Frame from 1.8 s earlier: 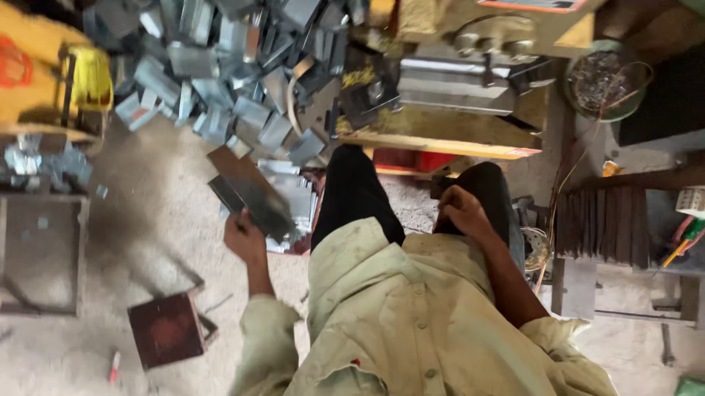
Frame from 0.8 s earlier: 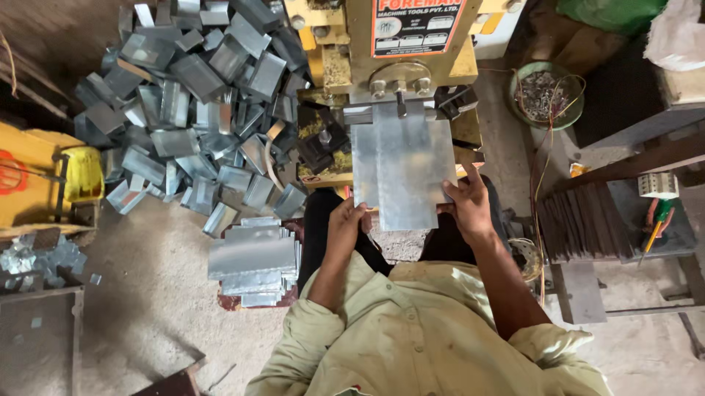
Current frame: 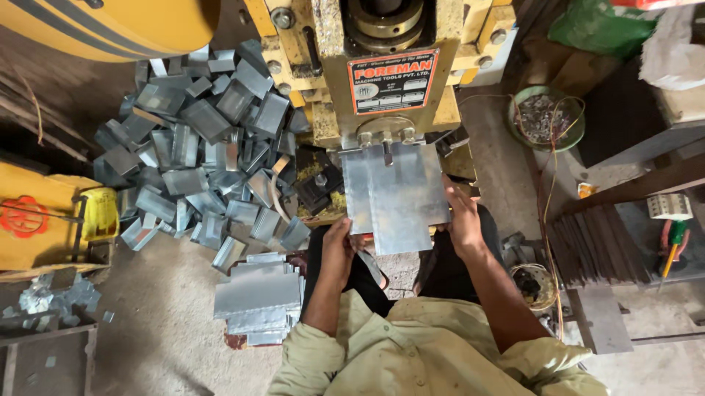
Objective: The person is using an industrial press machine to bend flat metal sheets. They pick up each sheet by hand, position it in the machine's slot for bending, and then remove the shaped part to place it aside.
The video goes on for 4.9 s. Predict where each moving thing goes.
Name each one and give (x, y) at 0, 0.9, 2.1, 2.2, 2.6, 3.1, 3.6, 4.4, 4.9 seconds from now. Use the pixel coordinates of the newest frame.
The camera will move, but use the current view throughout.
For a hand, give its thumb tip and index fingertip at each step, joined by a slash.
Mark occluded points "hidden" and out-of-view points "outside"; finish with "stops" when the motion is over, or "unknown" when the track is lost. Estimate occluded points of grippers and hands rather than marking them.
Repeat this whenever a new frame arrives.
notched galvanized metal sheet: (395, 196) (380, 184) (397, 194) (395, 192) (400, 190) (426, 176) (395, 183) (390, 168) (418, 227)
left hand: (346, 222)/(358, 222) (389, 231)/(393, 217) (346, 225)/(361, 228) (345, 223)/(360, 227) (335, 222)/(360, 219) (366, 220)/(379, 205) (369, 220)/(367, 205) (398, 183)/(404, 204) (406, 256)/(410, 271)
right hand: (450, 192)/(439, 179) (430, 301)/(410, 300) (465, 208)/(431, 218) (466, 205)/(431, 215) (478, 203)/(440, 210) (462, 196)/(470, 180) (408, 217)/(400, 223) (448, 220)/(428, 230) (459, 219)/(440, 205)

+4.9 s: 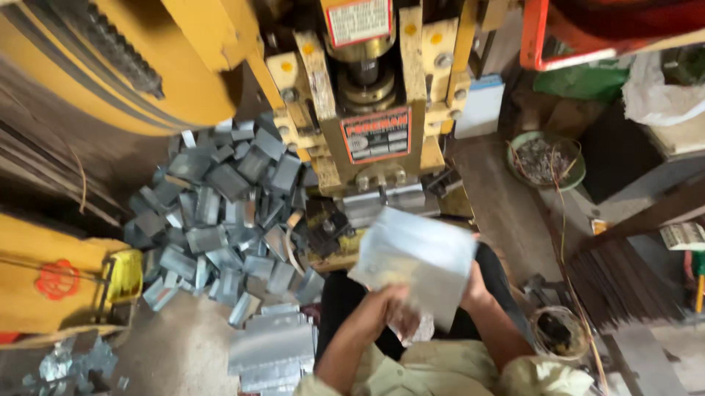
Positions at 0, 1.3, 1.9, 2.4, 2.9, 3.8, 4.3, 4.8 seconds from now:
notched galvanized metal sheet: (416, 262) (394, 205) (411, 209) (356, 297) (224, 216) (272, 197) stops
notched galvanized metal sheet: (271, 343) (271, 343) (271, 343) (271, 343) (271, 343) (271, 343) (244, 332) (258, 342)
left hand: (400, 285)/(404, 300) (366, 231)/(346, 213) (366, 254)/(352, 230) (320, 326)/(317, 324) (225, 300)/(218, 291) (319, 342)/(301, 311) (310, 315)/(300, 307) (261, 375)/outside
right hand: (450, 250)/(432, 238) (411, 227)/(424, 199) (437, 229)/(439, 209) (376, 301)/(377, 272) (385, 320)/(378, 316) (394, 312)/(392, 309) (397, 316)/(395, 314) (392, 318)/(391, 314)

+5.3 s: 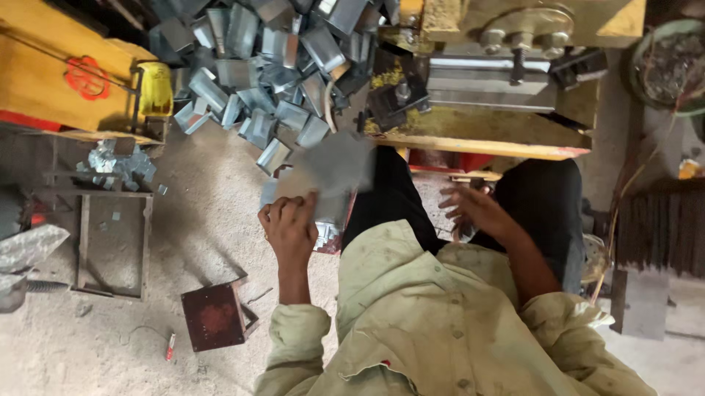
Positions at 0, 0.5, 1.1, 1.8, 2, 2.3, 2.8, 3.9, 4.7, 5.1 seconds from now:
notched galvanized metal sheet: (326, 174) (565, 141) (540, 114) (551, 100) (569, 75) (568, 93) (570, 130) (555, 96) (569, 94) (542, 97)
left hand: (308, 209)/(312, 193) (410, 154)/(416, 128) (421, 157)/(424, 153) (406, 132)/(430, 141) (402, 130)/(431, 129) (417, 145)/(453, 142) (456, 158)/(451, 140) (402, 138)/(428, 139) (449, 153)/(452, 136) (435, 148)/(422, 116)
right hand: (456, 195)/(442, 192) (529, 197)/(532, 160) (525, 170)/(532, 145) (569, 126)/(539, 118) (579, 116)/(545, 112) (560, 118)/(551, 104) (602, 176)/(588, 174) (590, 132)/(533, 130) (519, 162)/(509, 150) (469, 153)/(458, 155)

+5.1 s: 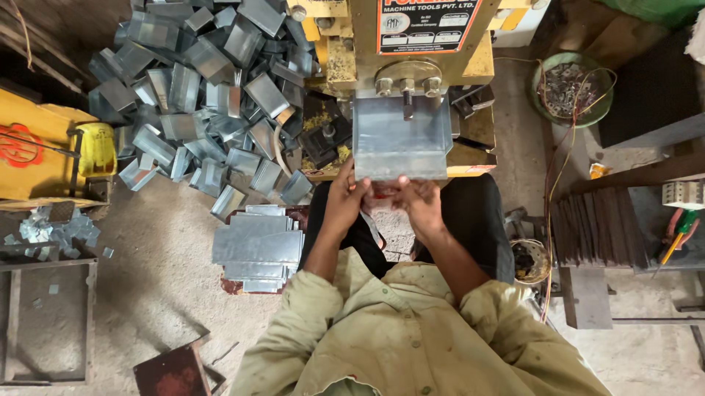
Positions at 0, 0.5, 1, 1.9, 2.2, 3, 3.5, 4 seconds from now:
notched galvanized metal sheet: (401, 139) (405, 135) (410, 123) (409, 135) (406, 113) (404, 170) (278, 231) hidden
left hand: (371, 179)/(356, 151) (392, 213)/(396, 210) (412, 143)/(419, 154) (373, 168)/(360, 144) (367, 152)/(356, 128) (365, 203)/(360, 189) (273, 259)/(261, 254) (281, 207)/(249, 193)
right hand: (401, 179)/(394, 182) (406, 174)/(403, 172) (461, 169)/(432, 176) (431, 165)/(454, 132) (432, 149)/(451, 121) (460, 166)/(443, 160) (350, 262)/(341, 248) (388, 216)/(383, 214)

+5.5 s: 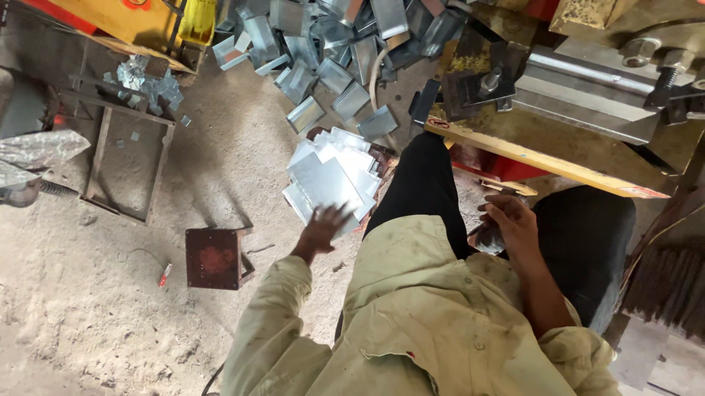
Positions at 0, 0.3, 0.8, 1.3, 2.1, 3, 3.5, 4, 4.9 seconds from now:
notched galvanized metal sheet: (327, 189) (324, 197) (392, 161) (563, 155) (564, 150) (554, 130) (496, 185) (428, 201) (430, 199)
notched galvanized metal sheet: hidden hidden hidden (363, 179) (344, 181) (339, 174) (335, 170) (340, 168) (354, 165)
left hand: (335, 243)/(347, 209) (299, 202)/(275, 214) (367, 202)/(374, 192) (473, 146)/(485, 149) (367, 205)/(342, 175) (367, 174)/(337, 158) (366, 176)/(336, 159) (376, 180)/(356, 153) (367, 142)/(367, 127)
right hand: (490, 207)/(488, 200) (491, 205)/(484, 199) (529, 201)/(497, 199) (606, 227)/(606, 197) (600, 211)/(600, 187) (581, 190)/(600, 176) (513, 241)/(514, 218) (460, 223)/(454, 216) (460, 223)/(456, 214)

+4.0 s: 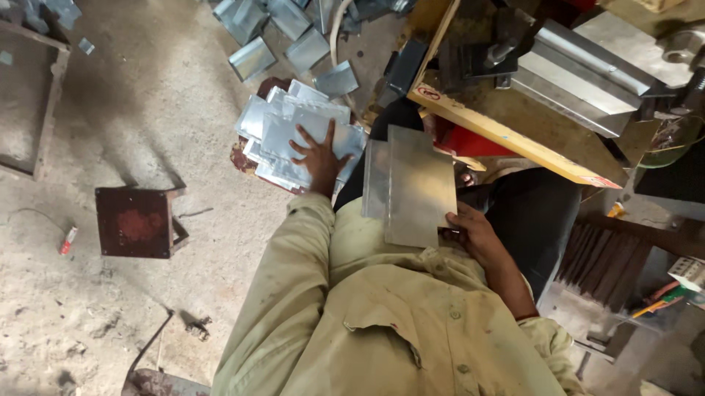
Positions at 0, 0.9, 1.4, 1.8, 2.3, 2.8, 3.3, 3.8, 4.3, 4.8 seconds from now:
notched galvanized metal sheet: (411, 185) (409, 180) (409, 179) (409, 172) (398, 174) (557, 115) (585, 134) (600, 136) (645, 138) (600, 149)
notched galvanized metal sheet: (312, 142) (322, 135) (303, 136) (273, 127) (255, 134) (359, 183) stops
left hand: (349, 156)/(327, 122) (336, 109)/(335, 90) (312, 133)/(289, 92) (263, 121)/(223, 107) (268, 105)/(241, 91) (459, 140)/(467, 134) (510, 134)/(516, 127) (506, 109)/(524, 118) (549, 180)/(576, 171) (537, 149)/(536, 143)
right hand: (447, 213)/(438, 204) (445, 212)/(438, 201) (445, 205)/(437, 196) (443, 201)/(436, 191) (439, 191)/(436, 179) (599, 182)/(589, 154) (631, 185)/(647, 156) (697, 184)/(658, 151) (658, 194)/(652, 172) (669, 227)/(650, 213)

